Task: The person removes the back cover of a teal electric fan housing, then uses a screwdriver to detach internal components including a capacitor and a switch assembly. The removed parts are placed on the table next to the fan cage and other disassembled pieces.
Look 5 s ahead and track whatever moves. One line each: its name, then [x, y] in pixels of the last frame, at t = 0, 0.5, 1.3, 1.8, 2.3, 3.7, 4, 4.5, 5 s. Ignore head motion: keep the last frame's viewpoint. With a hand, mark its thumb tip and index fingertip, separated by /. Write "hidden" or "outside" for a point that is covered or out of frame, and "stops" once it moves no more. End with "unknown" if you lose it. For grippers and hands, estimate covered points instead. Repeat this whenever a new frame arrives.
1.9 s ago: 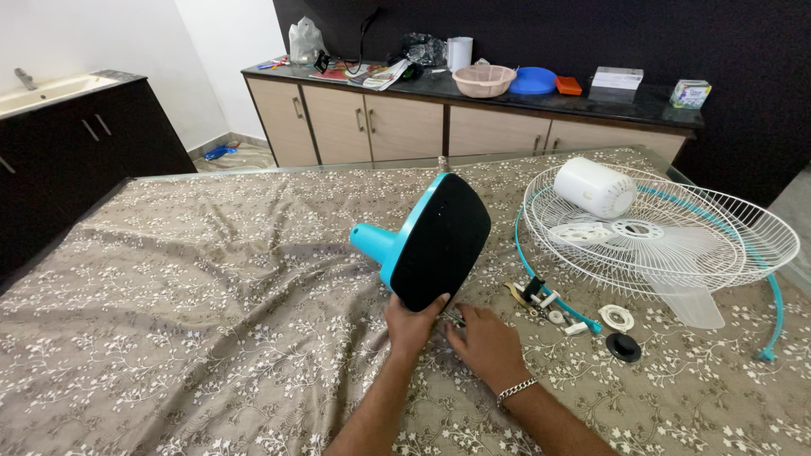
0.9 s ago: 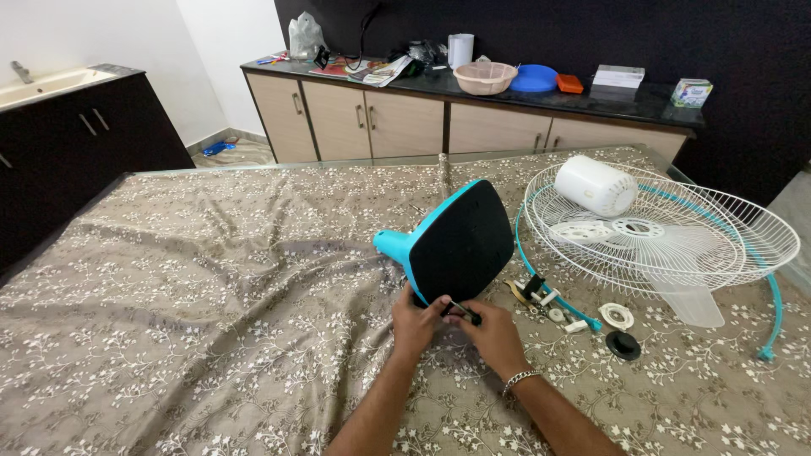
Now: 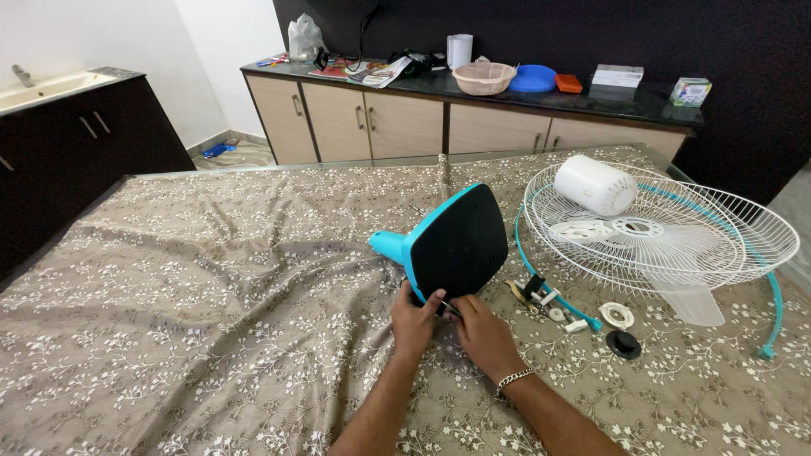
teal fan base housing: [408, 247] [374, 212] [366, 227] [368, 229] [373, 230] [403, 248] stops
black vented cover plate: [460, 246] [419, 230] [415, 241] [415, 241] [420, 242] [445, 253] [450, 255] [447, 246] [447, 248]
green-handled screwdriver: [452, 312] [471, 308] [451, 319] [454, 320] [458, 318] [462, 321] [459, 316] [461, 319] [471, 311]
left hand: [442, 289]/[427, 283] [422, 285]/[407, 276] [436, 292]/[420, 274] [437, 294]/[419, 275] [441, 294]/[421, 276] [443, 299]/[430, 286] [446, 299]/[432, 285] [449, 299]/[426, 285] [430, 295]/[408, 280]
right hand: [454, 318]/[454, 302] [461, 308]/[464, 303] [453, 319]/[445, 329] [453, 319]/[445, 327] [456, 319]/[446, 325] [456, 320]/[451, 318] [458, 316]/[456, 320] [457, 322]/[460, 310] [465, 311]/[468, 302]

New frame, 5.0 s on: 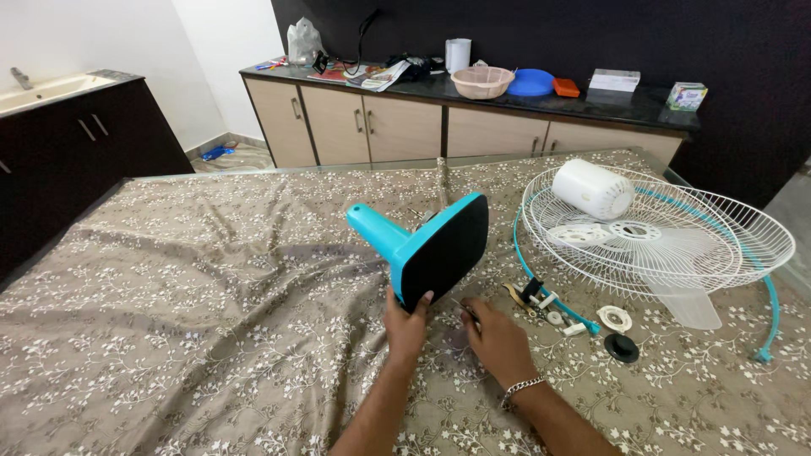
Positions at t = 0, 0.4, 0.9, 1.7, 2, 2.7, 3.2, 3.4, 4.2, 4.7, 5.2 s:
teal fan base housing: [405, 246] [395, 239] [411, 227] [422, 231] [405, 240] [415, 241] [421, 267] stops
black vented cover plate: [446, 251] [434, 263] [443, 258] [450, 264] [455, 265] [460, 269] [439, 276] [435, 284] [469, 262] [546, 208] [555, 209]
green-handled screwdriver: [470, 314] [478, 311] [490, 299] [512, 273] [509, 274] [511, 276] hidden hidden hidden [555, 287] [565, 287]
left hand: [429, 298]/[407, 283] [409, 297]/[373, 270] [432, 256]/[401, 227] [419, 257]/[414, 235] [435, 252]/[432, 228] [462, 264]/[444, 228] [383, 274]/[371, 272] [362, 280]/[347, 278] [402, 337]/[392, 338] [407, 370]/[405, 360] [442, 340]/[442, 336]
right hand: [464, 314]/[467, 305] [470, 311]/[475, 309] [480, 305]/[490, 305] [480, 284]/[507, 261] [474, 286]/[496, 270] [481, 285]/[506, 264] [504, 269]/[497, 264] [495, 271]/[491, 270] [536, 263]/[520, 260] [558, 250]/[561, 252] [544, 270]/[567, 259]

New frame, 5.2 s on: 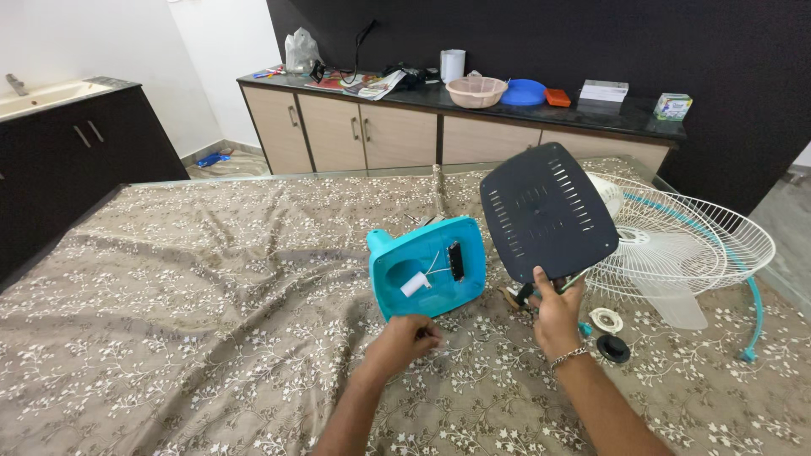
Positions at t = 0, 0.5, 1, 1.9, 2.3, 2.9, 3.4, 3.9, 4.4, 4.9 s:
black vented cover plate: [547, 213] [509, 232] [438, 365] [424, 350] [425, 344] [438, 355] [434, 359] stops
green-handled screwdriver: [558, 289] [545, 303] [501, 320] [488, 337] [490, 330] [502, 305] stops
left hand: [438, 341]/[438, 338] [473, 320]/[471, 304] [387, 309]/[406, 295] [393, 304]/[385, 291] [398, 296]/[387, 285] [419, 315]/[409, 307] [414, 316]/[412, 310] stops
right hand: [537, 272]/[559, 262] [520, 288]/[530, 284] [491, 329]/[488, 318] [505, 340]/[494, 339] [506, 340]/[505, 332] [497, 325]/[497, 317] [497, 322]/[496, 314] [505, 329]/[500, 324] [519, 332]/[516, 316] [521, 333]/[516, 313]

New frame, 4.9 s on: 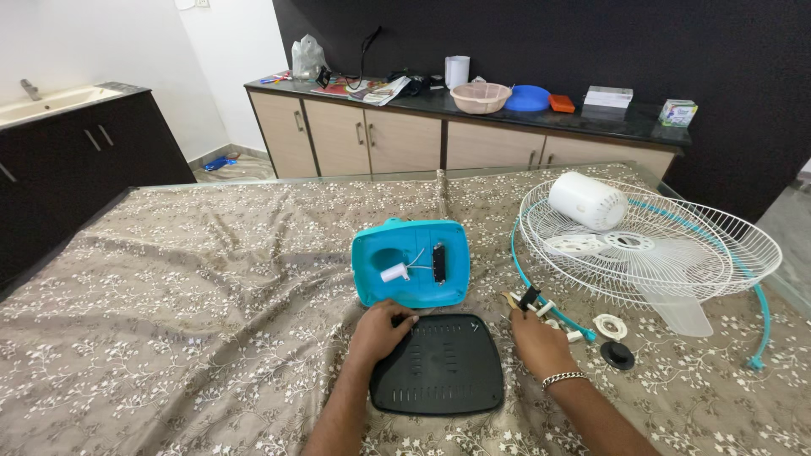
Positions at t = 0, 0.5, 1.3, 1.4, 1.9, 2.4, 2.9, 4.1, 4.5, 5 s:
teal fan base housing: [411, 263] [411, 263] [411, 263] [411, 263] [411, 263] [411, 263] [414, 259] [429, 274] stops
black vented cover plate: [437, 364] [439, 364] [405, 368] [382, 373] [273, 351] [276, 354] [265, 354] stops
green-handled screwdriver: [511, 312] [493, 318] [495, 321] [494, 322] [492, 322] [494, 323] [492, 324] [465, 323] [458, 333] [458, 333]
white cylindrical capacitor: [393, 272] [393, 272] [393, 272] [393, 272] [393, 272] [393, 272] [393, 272] hidden [423, 295] [420, 296]
left hand: [414, 319]/[412, 315] [417, 319]/[413, 314] [376, 321]/[381, 314] [354, 324]/[357, 319] [222, 337]/[221, 334] [262, 313]/[244, 310] [380, 280]/[357, 266] [426, 313]/[421, 286] [427, 307]/[424, 288] [432, 310]/[427, 290]
right hand: [525, 337]/[520, 317] [487, 325]/[491, 322] [489, 326]/[490, 315] [487, 326]/[490, 321] [483, 326]/[489, 321] [484, 328]/[487, 320] [482, 328]/[487, 313] [454, 322]/[458, 312] [449, 334]/[459, 331] [449, 329]/[459, 330]

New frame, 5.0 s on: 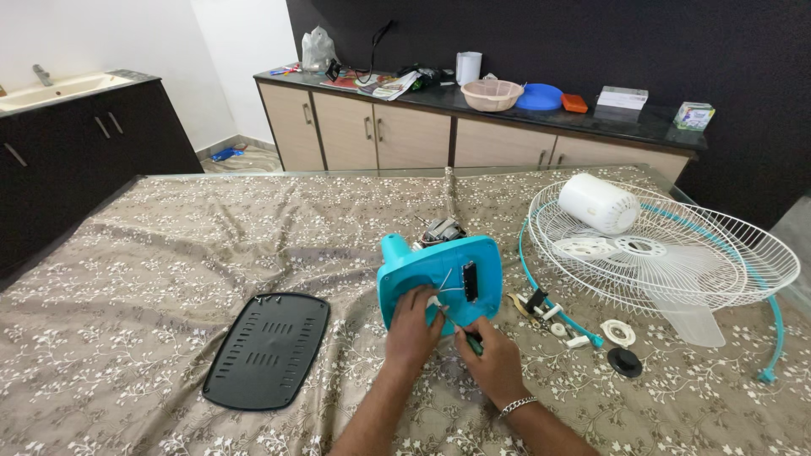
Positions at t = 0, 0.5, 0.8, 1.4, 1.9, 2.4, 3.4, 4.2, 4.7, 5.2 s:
green-handled screwdriver: [466, 337] [462, 340] [461, 341] [455, 341] [452, 330] [457, 340] [449, 325] stops
left hand: [441, 313]/[435, 292] [443, 313]/[438, 297] [443, 314]/[439, 301] [441, 314]/[439, 310] [439, 312]/[433, 301] [444, 315]/[428, 292] stops
right hand: [457, 333]/[467, 334] [453, 339]/[466, 338] [451, 340]/[468, 343] [444, 347]/[457, 334] [452, 350]/[446, 335] [455, 360]/[441, 345] [456, 354]/[443, 341] [457, 361]/[442, 345] [452, 355]/[446, 340] [450, 354]/[445, 339]

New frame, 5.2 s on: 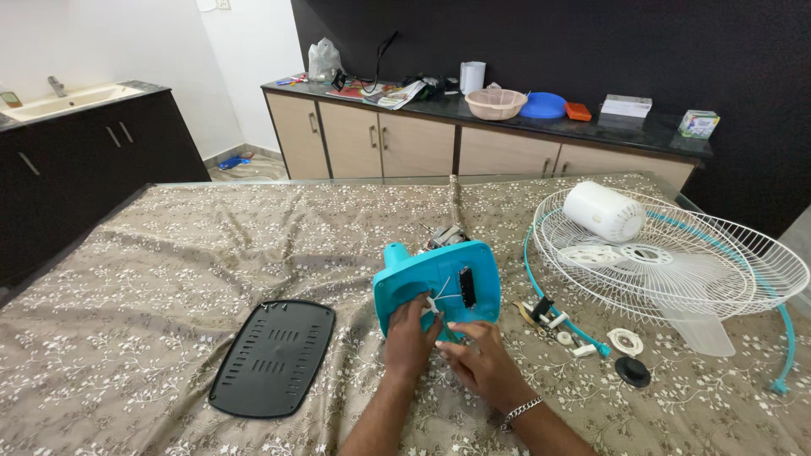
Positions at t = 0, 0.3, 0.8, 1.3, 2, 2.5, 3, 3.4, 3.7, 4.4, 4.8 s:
green-handled screwdriver: [451, 336] [444, 329] [444, 330] [444, 329] [443, 333] [475, 346] [470, 345] [484, 324] [476, 332] stops
white cylindrical capacitor: [430, 305] [428, 300] [427, 302] [426, 302] [426, 302] [425, 304] [435, 316] [443, 324] stops
left hand: [440, 316]/[429, 296] [439, 316]/[433, 308] [439, 317]/[434, 309] [438, 317]/[435, 309] [440, 317]/[434, 309] [439, 318]/[438, 309] [444, 319]/[437, 305] [458, 326]/[449, 307] stops
right hand: [451, 360]/[446, 345] [452, 361]/[443, 351] [451, 366]/[443, 353] [454, 362]/[446, 348] [452, 365]/[447, 358] [463, 345]/[463, 338] [461, 348]/[459, 337] [476, 327]/[477, 319] [468, 331]/[463, 319] stops

